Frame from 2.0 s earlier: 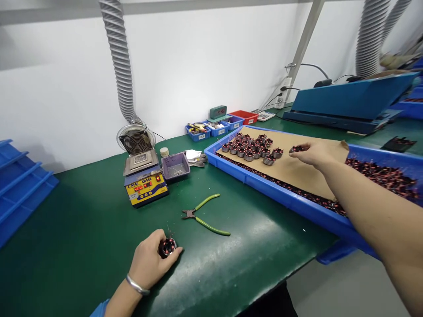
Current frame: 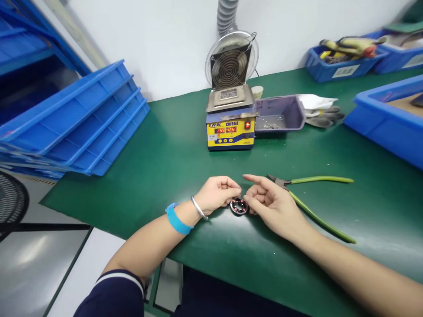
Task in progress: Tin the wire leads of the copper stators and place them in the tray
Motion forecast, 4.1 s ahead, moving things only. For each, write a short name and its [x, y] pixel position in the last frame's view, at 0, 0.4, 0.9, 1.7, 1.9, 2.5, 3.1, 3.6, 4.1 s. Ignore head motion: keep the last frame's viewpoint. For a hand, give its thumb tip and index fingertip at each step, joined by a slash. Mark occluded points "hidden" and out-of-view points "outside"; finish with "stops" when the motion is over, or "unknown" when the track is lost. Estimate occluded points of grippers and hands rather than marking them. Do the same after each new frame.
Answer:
left hand: [245, 190]/[237, 190] [243, 189]/[237, 189] [243, 191]/[239, 192] [250, 201]/[244, 198] [247, 195]/[242, 184] [243, 191]/[240, 191] [246, 191]/[242, 191] [250, 192]/[245, 194] [251, 188]/[244, 191]
right hand: [242, 194]/[240, 178] [247, 193]/[237, 181] [248, 193]/[240, 183] [248, 194]/[243, 190] [255, 189]/[247, 186] [248, 188]/[248, 191] [244, 185]/[245, 191] [249, 185]/[251, 194] [254, 191]/[244, 190]

